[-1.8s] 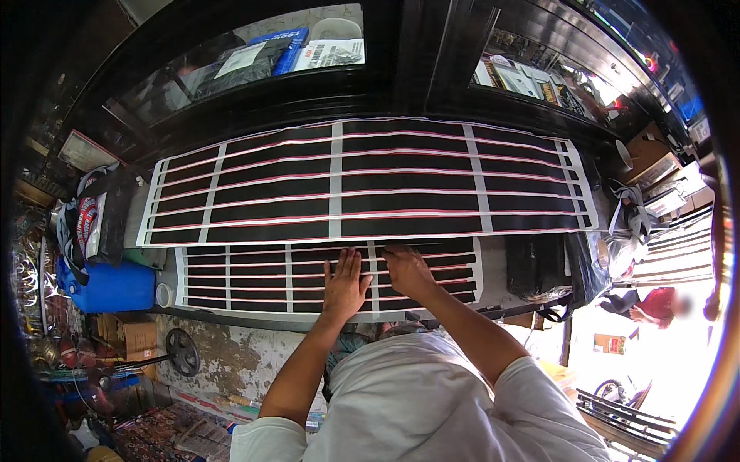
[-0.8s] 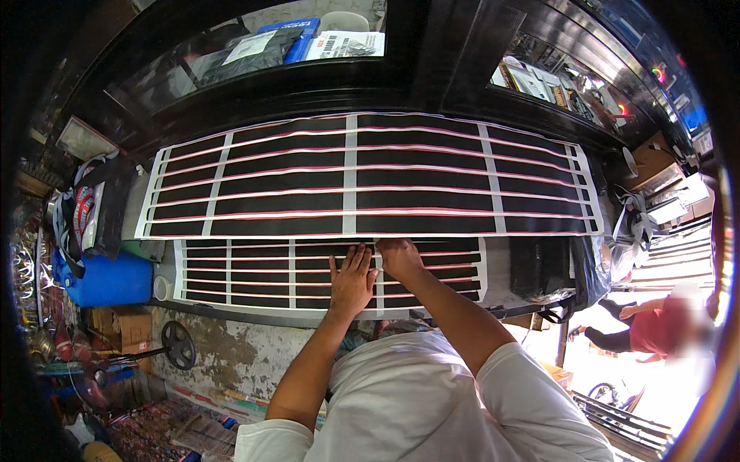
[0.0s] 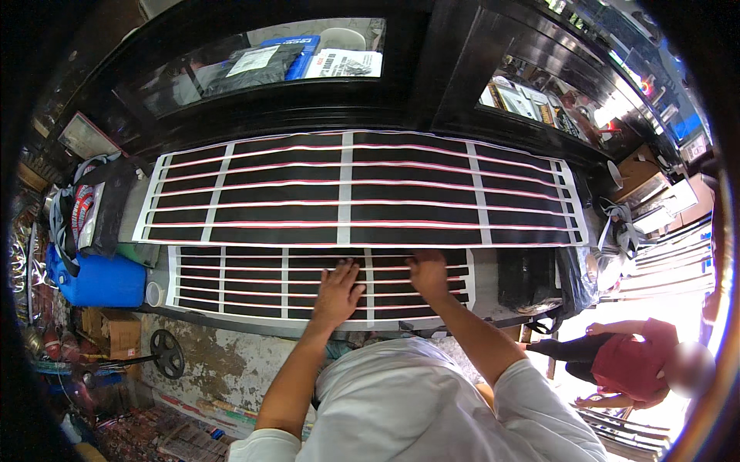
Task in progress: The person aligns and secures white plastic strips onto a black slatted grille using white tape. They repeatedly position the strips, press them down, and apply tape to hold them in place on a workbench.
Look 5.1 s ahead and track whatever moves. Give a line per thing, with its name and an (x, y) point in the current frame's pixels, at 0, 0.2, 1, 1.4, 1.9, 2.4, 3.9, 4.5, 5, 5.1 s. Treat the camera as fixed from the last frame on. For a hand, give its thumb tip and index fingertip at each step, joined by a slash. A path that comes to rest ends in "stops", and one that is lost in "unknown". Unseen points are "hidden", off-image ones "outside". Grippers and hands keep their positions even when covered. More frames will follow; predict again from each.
left hand: (361, 287)/(354, 264) (304, 271)/(288, 249) (290, 273)/(274, 250) (288, 275)/(272, 252) (292, 272)/(276, 250) (289, 275)/(272, 252) (345, 277)/(335, 254) (224, 305)/(222, 312) (230, 305)/(233, 312) (239, 306)/(243, 310)
right hand: (407, 262)/(414, 255) (455, 254)/(465, 248) (461, 246)/(471, 236) (459, 238)/(466, 228) (462, 239)/(471, 225) (460, 246)/(466, 238) (467, 281)/(476, 267) (472, 287)/(475, 284) (475, 296)/(480, 293) (472, 296)/(477, 294)

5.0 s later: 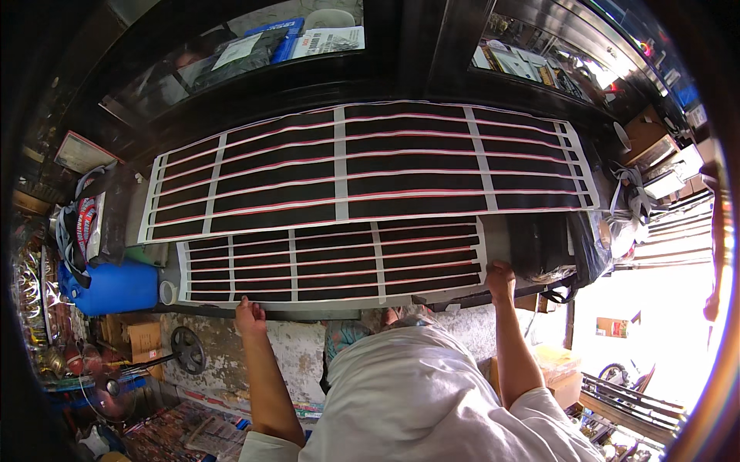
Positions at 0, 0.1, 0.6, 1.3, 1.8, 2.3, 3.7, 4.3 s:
left hand: (242, 294)/(246, 300) (251, 294)/(255, 297) (284, 295)/(284, 296) (305, 297)/(305, 298) (305, 297)/(305, 301) (324, 300)/(328, 302) (386, 299)/(384, 279) (379, 300)/(382, 283)
right hand: (488, 266)/(493, 263) (485, 267)/(490, 264) (487, 276)/(484, 277) (477, 277)/(478, 282) (477, 274)/(484, 278) (477, 274)/(479, 276) (421, 287)/(421, 290) (422, 286)/(419, 289)

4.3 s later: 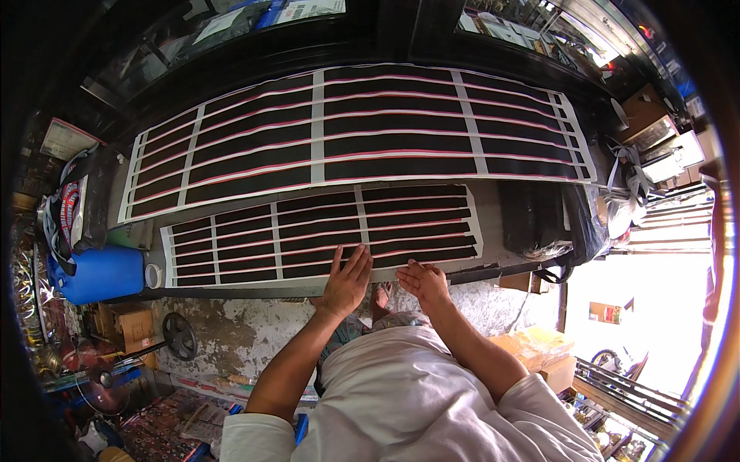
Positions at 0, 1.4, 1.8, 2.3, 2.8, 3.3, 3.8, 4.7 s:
left hand: (366, 276)/(370, 258) (279, 269)/(258, 255) (279, 267)/(257, 253) (290, 258)/(266, 244) unknown
right hand: (411, 261)/(408, 265) (475, 247)/(479, 249) (474, 239)/(485, 239) (467, 213)/(476, 213) (478, 216)/(481, 211) (481, 218)/(486, 212) (474, 225)/(479, 220) (449, 199)/(473, 189)

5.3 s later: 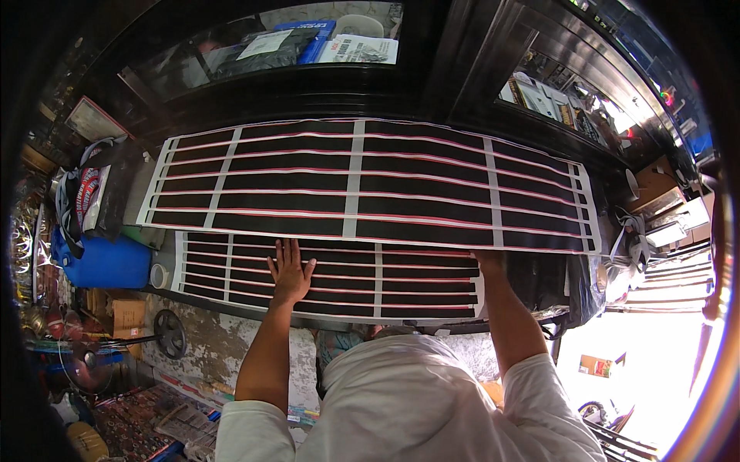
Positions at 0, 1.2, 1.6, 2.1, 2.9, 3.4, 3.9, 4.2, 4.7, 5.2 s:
left hand: (314, 259)/(292, 239) (314, 264)/(295, 244) (352, 267)/(337, 243) (370, 269)/(362, 244) (369, 269)/(364, 243) (326, 254)/(313, 233) (312, 256)/(304, 234) stops
right hand: (466, 240)/(480, 226) (469, 260)/(481, 244) (469, 255)/(481, 244) (471, 257)/(482, 245) (480, 248)/(484, 244) (475, 250)/(479, 248) (477, 257)/(482, 245) (483, 259)/(486, 245) stops

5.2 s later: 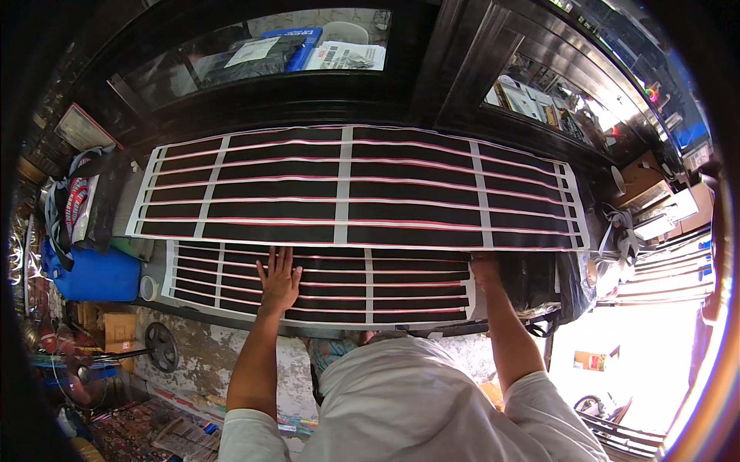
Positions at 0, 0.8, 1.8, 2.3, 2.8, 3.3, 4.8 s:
left hand: (298, 268)/(287, 248) (297, 268)/(286, 247) (327, 280)/(315, 256) (344, 281)/(335, 258) (345, 282)/(340, 259) (363, 281)/(359, 258) (297, 271)/(280, 251)
right hand: (473, 261)/(475, 248) (467, 280)/(472, 282) (420, 288)/(423, 269) (394, 290)/(395, 269) (392, 285)/(396, 263) (381, 274)/(377, 255) (382, 244)/(377, 232)

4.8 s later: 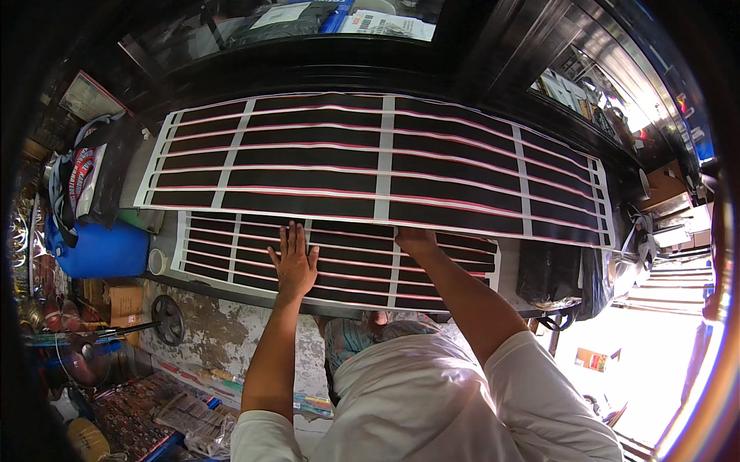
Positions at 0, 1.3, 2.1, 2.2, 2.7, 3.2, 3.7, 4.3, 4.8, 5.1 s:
right hand: (401, 223)/(397, 210) (398, 237)/(397, 233) (447, 273)/(454, 252) (462, 286)/(469, 267) (442, 287)/(449, 265) (386, 260)/(389, 233) (393, 251)/(390, 229) (383, 260)/(393, 230) (389, 340)/(381, 318) (461, 305)/(470, 293)

